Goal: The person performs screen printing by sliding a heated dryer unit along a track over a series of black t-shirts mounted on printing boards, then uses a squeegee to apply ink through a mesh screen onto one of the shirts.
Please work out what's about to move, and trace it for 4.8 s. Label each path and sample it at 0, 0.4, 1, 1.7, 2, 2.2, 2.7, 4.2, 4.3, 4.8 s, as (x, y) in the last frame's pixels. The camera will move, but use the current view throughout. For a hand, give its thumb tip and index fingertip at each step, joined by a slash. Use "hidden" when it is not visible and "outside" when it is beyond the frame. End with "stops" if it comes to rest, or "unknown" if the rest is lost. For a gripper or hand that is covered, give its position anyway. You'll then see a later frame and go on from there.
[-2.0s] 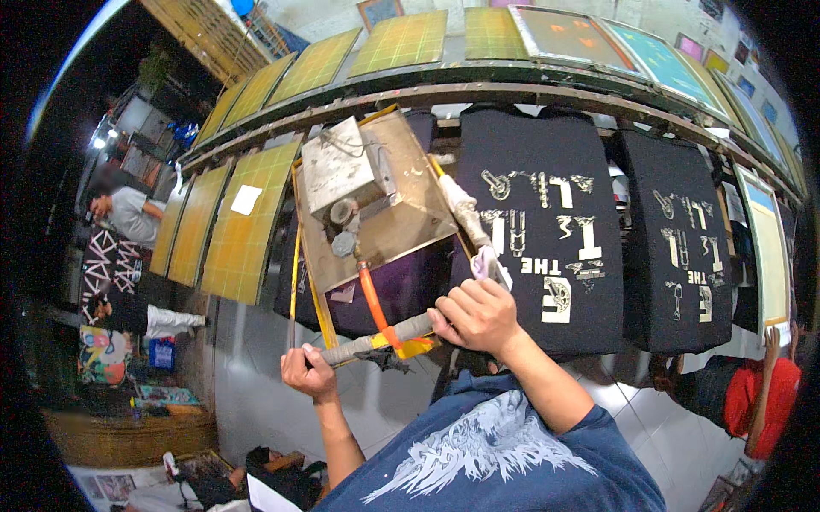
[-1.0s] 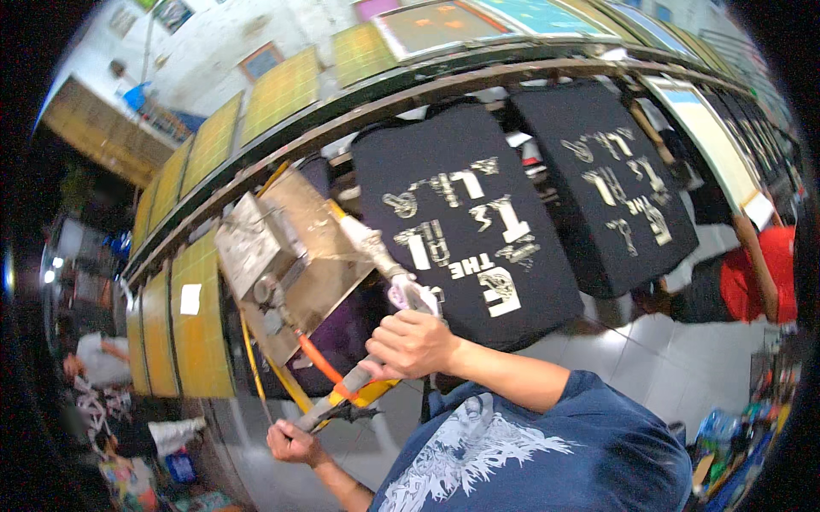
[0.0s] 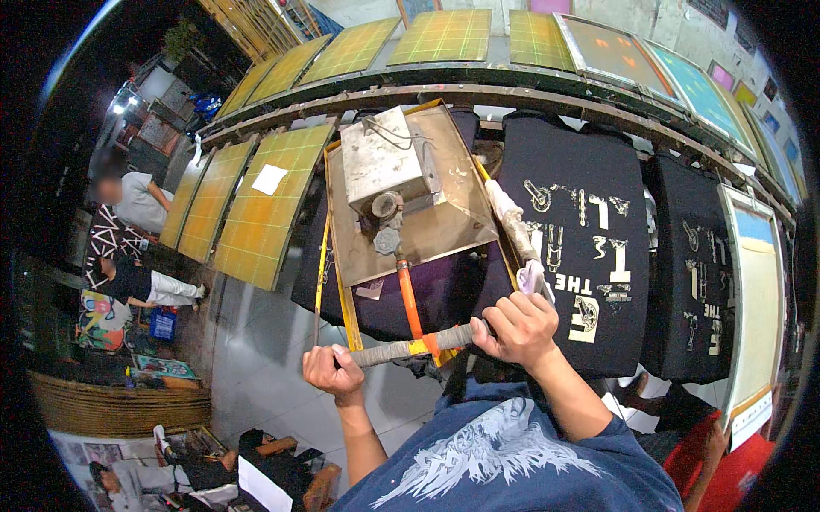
metal dryer unit on yellow cart: (404, 224) (405, 225) (402, 228) (352, 279) (334, 265) (320, 252) (304, 236) (322, 224) stops
left hand: (337, 345)/(340, 361) (338, 348)/(345, 353) (338, 343)/(342, 358) (394, 437)/(374, 428) (328, 398)/(320, 406) (277, 357)/(275, 365) (233, 296)/(238, 301) (216, 312)/(226, 315) stops
right hand: (477, 315)/(496, 323) (480, 315)/(500, 324) (480, 313)/(496, 319) (489, 357)/(500, 341) (440, 359)/(451, 348) (390, 339)/(401, 348) (309, 319)/(325, 331) (297, 361)/(314, 340) (296, 361)/(314, 340) (297, 361)/(320, 347)

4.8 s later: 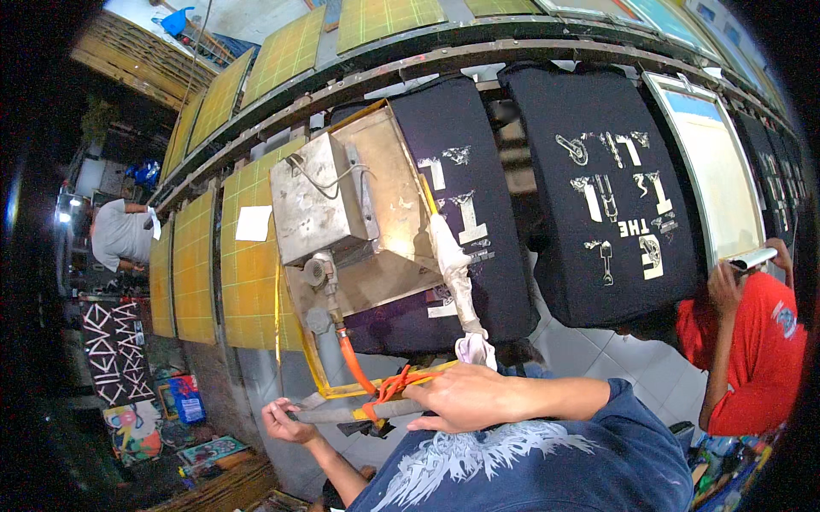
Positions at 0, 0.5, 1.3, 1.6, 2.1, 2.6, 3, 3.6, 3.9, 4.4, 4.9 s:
metal dryer unit on yellow cart: (352, 256) (350, 267) (327, 319) (327, 319) (344, 363) (360, 381) (348, 373) stops
left hand: (269, 404)/(282, 405) (273, 399)/(286, 398) (303, 382)/(306, 382) (305, 379)/(306, 378) (275, 377)/(280, 371) (265, 346)/(275, 340) (264, 337)/(273, 334) (271, 325)/(278, 321) stops
right hand: (416, 430)/(426, 399) (405, 414)/(423, 380) (449, 337)/(464, 336) (449, 326)/(465, 324) (408, 424)/(429, 425) (367, 457)/(383, 465) (364, 451)/(374, 462) stops

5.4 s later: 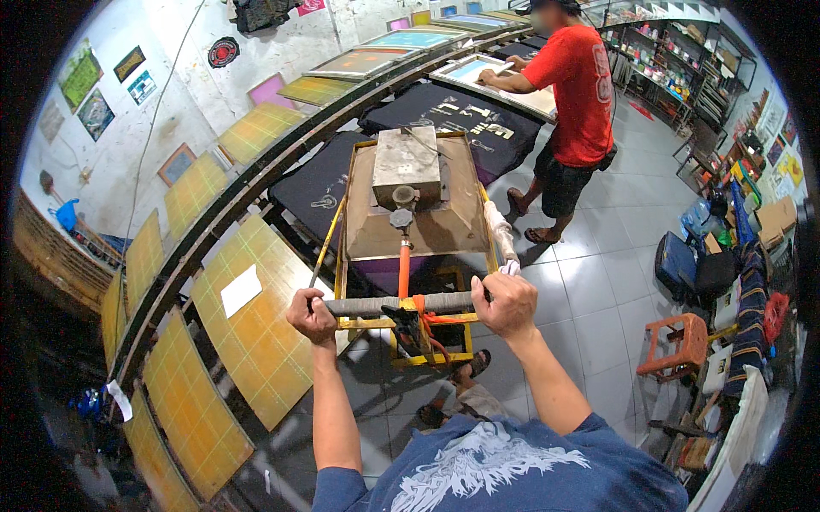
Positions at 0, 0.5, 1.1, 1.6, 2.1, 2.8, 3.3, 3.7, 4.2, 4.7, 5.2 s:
metal dryer unit on yellow cart: (407, 220) (408, 219) (407, 221) (406, 223) (407, 230) (394, 268) (409, 235) (403, 249) (429, 302) (537, 395) (647, 354)
left hand: (313, 298)/(318, 294) (312, 297)/(317, 295) (313, 296)/(318, 295) (312, 296)/(318, 293) (314, 298)/(321, 297) (374, 408)/(376, 401) (403, 366)/(400, 362) (406, 364)/(402, 358) (402, 403)/(407, 396) (408, 470)/(417, 465) (537, 377)/(545, 374)
right hand: (475, 279)/(490, 295) (475, 279)/(490, 294) (475, 278)/(490, 295) (477, 277)/(490, 293) (479, 278)/(494, 293) (506, 286)/(520, 288) (499, 233)/(511, 235) (488, 229)/(496, 236) (534, 300)/(541, 311) (578, 485)/(574, 500) (630, 462)/(622, 479)

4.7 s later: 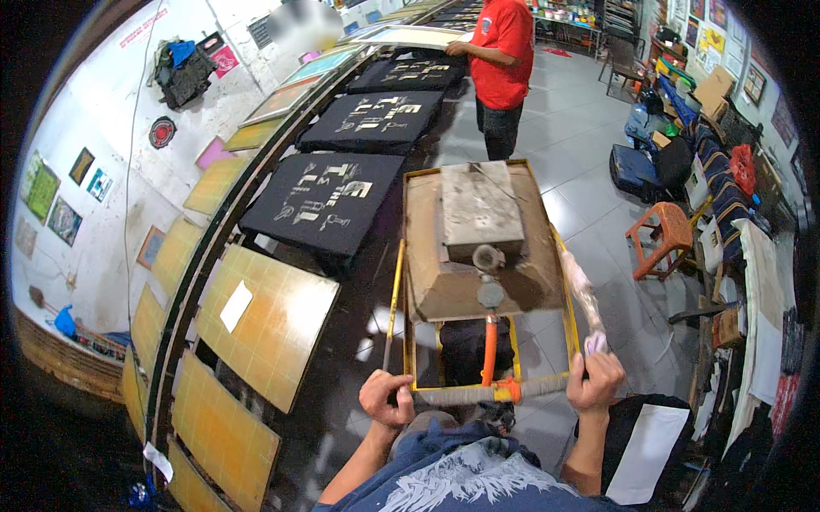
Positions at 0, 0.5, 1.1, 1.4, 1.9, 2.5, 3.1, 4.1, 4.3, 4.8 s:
metal dryer unit on yellow cart: (484, 271) (582, 212) (611, 114) (601, 85) (581, 53) (564, 30) (546, 17) (530, 5) (524, 2) (514, 0)
left hand: (402, 384)/(407, 376) (483, 262)/(490, 258) (563, 132)/(565, 131) (566, 95)/(568, 97) (561, 57)/(562, 58) (545, 33)/(545, 34) (537, 21)/(537, 21) (520, 8)/(520, 8) (515, 5)/(515, 5) (515, 2)/(515, 2)
right hand: (579, 354)/(587, 374) (627, 318)/(630, 339) (654, 159)/(658, 168) (641, 111)/(645, 119) (614, 66)/(617, 72) (583, 37)/(584, 34) (549, 19)/(551, 18) (541, 9)/(547, 12) (535, 5)/(540, 8) (529, 2)/(531, 4)

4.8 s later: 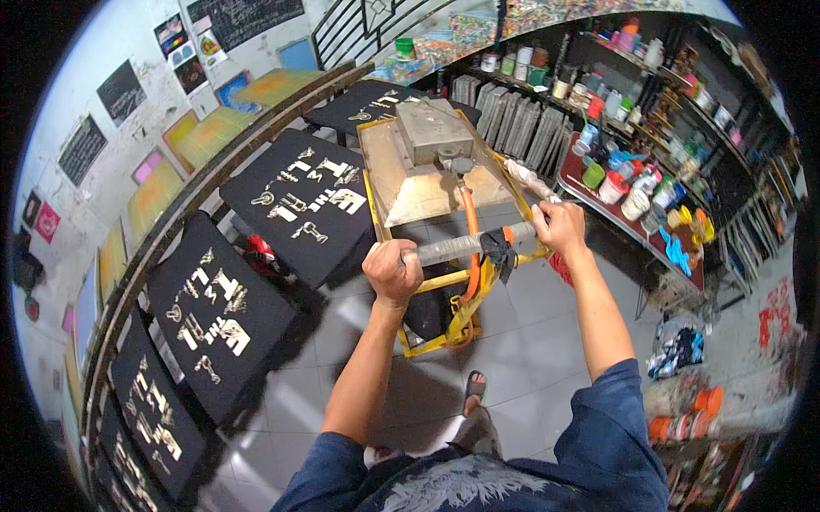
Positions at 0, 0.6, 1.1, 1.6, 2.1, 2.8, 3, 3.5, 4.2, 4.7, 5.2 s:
metal dryer unit on yellow cart: (442, 189) (430, 115) (400, 94) (387, 82) (385, 77) (388, 71) (389, 71) (378, 77) stops
left hand: (408, 250)/(411, 248) (393, 168)/(397, 165) (343, 139)/(346, 139) (317, 122)/(320, 121) (312, 115)/(315, 115) (317, 111)/(318, 111) (335, 104)/(334, 107) (327, 50)/(331, 48) (308, 41)/(310, 40) (299, 46)/(300, 45) (352, 107)/(344, 113)
right hand: (534, 210)/(543, 218) (490, 129)/(499, 138) (444, 112)/(458, 122) (413, 106)/(426, 114) (404, 99)/(414, 106) (391, 113)/(407, 113) (394, 114)/(410, 113) (367, 90)/(371, 82) (365, 104)/(365, 95) (356, 102)/(355, 92) (399, 107)/(415, 107)

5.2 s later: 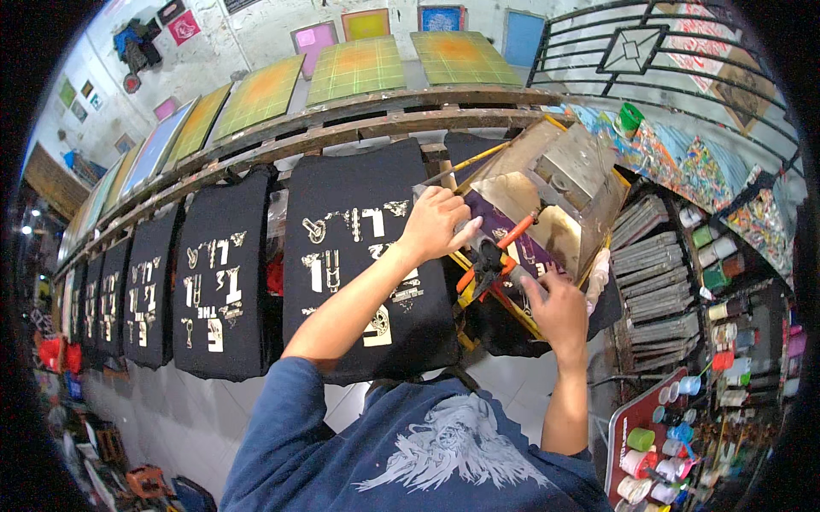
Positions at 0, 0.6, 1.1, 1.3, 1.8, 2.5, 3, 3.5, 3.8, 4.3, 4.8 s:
right hand: (524, 284)/(546, 294) (509, 294)/(538, 298) (510, 293)/(543, 297) (513, 293)/(544, 299) (512, 290)/(549, 288) stops

